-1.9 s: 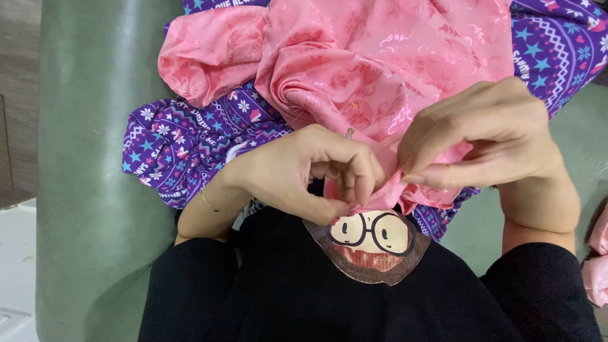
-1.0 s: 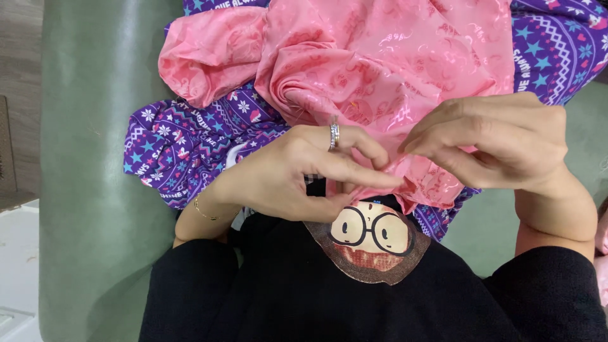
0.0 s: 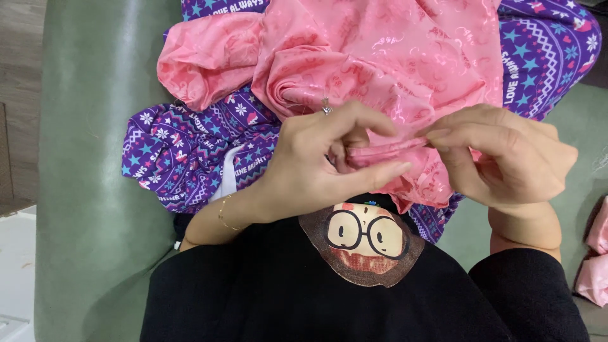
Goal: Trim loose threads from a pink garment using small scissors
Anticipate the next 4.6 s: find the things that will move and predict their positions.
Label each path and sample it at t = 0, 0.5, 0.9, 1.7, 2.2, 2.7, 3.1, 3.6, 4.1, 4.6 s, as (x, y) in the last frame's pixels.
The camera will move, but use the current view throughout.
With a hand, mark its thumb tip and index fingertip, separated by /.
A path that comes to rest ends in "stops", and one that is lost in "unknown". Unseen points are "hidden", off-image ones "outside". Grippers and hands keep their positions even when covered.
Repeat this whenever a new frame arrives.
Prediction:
pink satin garment: (366, 84) (367, 85) (368, 85) (368, 86) (366, 84) (361, 87) (355, 92) (358, 101) (351, 104) (349, 106)
left hand: (403, 172)/(391, 138) (403, 154)/(408, 144) (393, 171)/(405, 172) (401, 164)/(395, 165) (391, 163)/(391, 165) (382, 175)/(376, 172) (366, 166)/(361, 172) (361, 182)/(365, 137) (361, 215)/(391, 146) (357, 215)/(393, 153)
right hand: (446, 120)/(439, 137) (427, 146)/(433, 153) (424, 170)/(437, 164) (472, 140)/(467, 145) (404, 165)/(395, 141) (393, 143)/(398, 138) (382, 147)/(385, 135) (386, 164)/(391, 159) (387, 169)/(361, 164) (386, 166)/(373, 156)

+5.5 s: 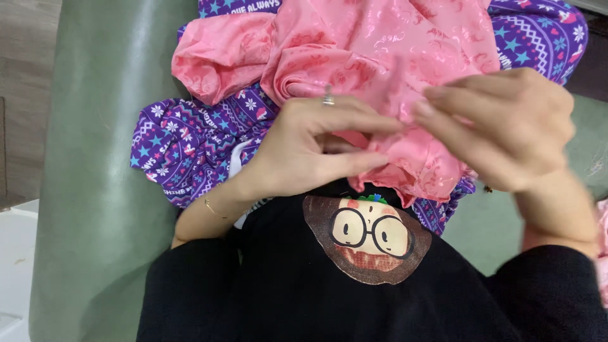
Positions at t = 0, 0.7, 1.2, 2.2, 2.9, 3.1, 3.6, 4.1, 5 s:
pink satin garment: (371, 81) (371, 68) stops
left hand: (388, 161)/(399, 126) (363, 163)/(350, 113) (360, 166)/(354, 118) (364, 166)/(356, 131) (351, 149)/(346, 126) (352, 150)/(344, 123) (355, 149)/(345, 122) (354, 150)/(342, 121) (352, 143)/(341, 122)
right hand: (409, 115)/(421, 103) (373, 171)/(378, 162) (381, 168)/(382, 164) (383, 153)/(379, 165) (379, 155)/(380, 157) (380, 153)/(382, 156) (375, 156)/(378, 157) (382, 150)/(377, 152) (382, 149)/(379, 150)

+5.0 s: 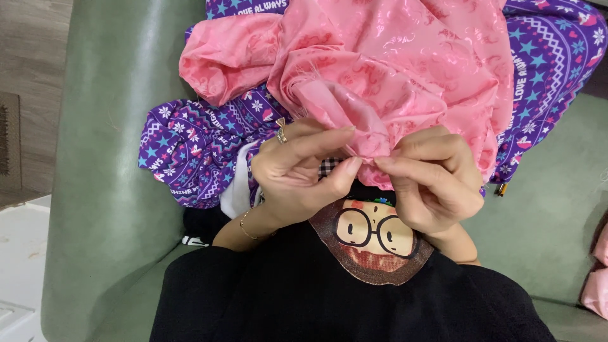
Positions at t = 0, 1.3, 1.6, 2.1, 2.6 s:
left hand: (359, 152)/(348, 132) (361, 157)/(353, 137) (362, 157)/(353, 137) (362, 163)/(352, 134) (364, 145)/(370, 118)
right hand: (389, 159)/(386, 160) (384, 158)/(383, 157) (380, 163)/(380, 161) (377, 167)/(377, 167) (369, 158)/(396, 135)

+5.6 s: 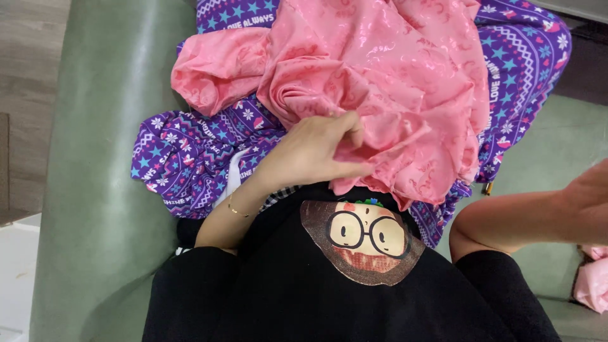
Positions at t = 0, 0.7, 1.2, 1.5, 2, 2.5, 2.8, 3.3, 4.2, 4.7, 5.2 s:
pink satin garment: (366, 90) (368, 89) (365, 91) (362, 89) (354, 84) (355, 84) (354, 84) (354, 83) (351, 85) (348, 87) (346, 87)
left hand: (370, 176)/(357, 143) (391, 133)/(387, 127) (394, 158)/(387, 145) (384, 168)/(363, 150) (392, 176)/(385, 145) (387, 155)/(391, 143) (387, 156)/(390, 143) (385, 159)/(390, 152) (383, 165)/(375, 165) (380, 160)/(371, 156) (374, 149)/(381, 133)

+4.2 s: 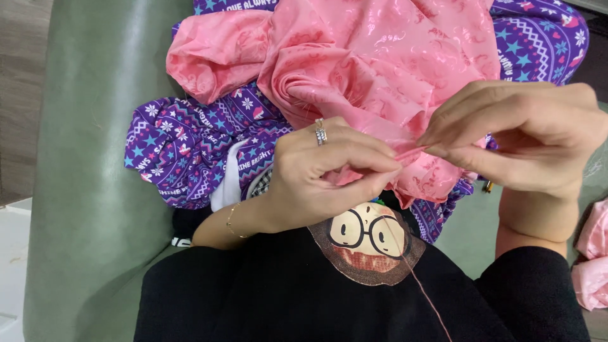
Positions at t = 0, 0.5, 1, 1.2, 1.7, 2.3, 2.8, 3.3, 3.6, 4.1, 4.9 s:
pink satin garment: (371, 78) (366, 80) (364, 80) (365, 81) (360, 77) (360, 76) (357, 79) (359, 81) stops
sewing needle with pink thread: hidden hidden hidden (419, 284) (421, 269) (400, 230) (381, 193) (392, 162) (399, 145) (409, 118) (397, 108)
left hand: (401, 167)/(394, 168) (397, 161)/(388, 157) (390, 149)/(400, 132) (373, 138)/(381, 116) (369, 168)/(373, 115) (366, 178)/(386, 115) (368, 195)/(398, 130) (360, 192)/(401, 127) (372, 181)/(406, 130) (366, 171)/(406, 135) (355, 161)/(361, 156)
right hand: (440, 154)/(446, 148) (408, 140)/(404, 129) (437, 179)/(426, 134) (476, 330)/(450, 328) (473, 334)/(450, 281) (417, 150)/(401, 154) (401, 178)/(378, 160) (438, 166)/(412, 137) (395, 168)/(387, 132) (374, 175)/(364, 133) (374, 131)/(386, 121)

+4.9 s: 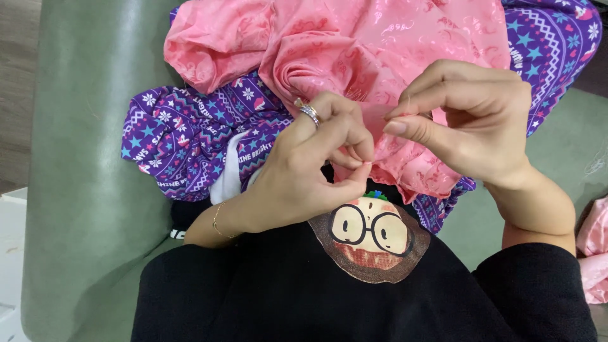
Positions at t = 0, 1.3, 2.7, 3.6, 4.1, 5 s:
left hand: (363, 158)/(370, 152) (363, 153)/(362, 121) (364, 158)/(361, 124) (366, 163)/(361, 137) stops
right hand: (382, 126)/(395, 116) (398, 163)/(409, 142) (374, 165)/(388, 158) (372, 170)/(383, 160) (368, 176)/(383, 166) (376, 170)/(389, 158)

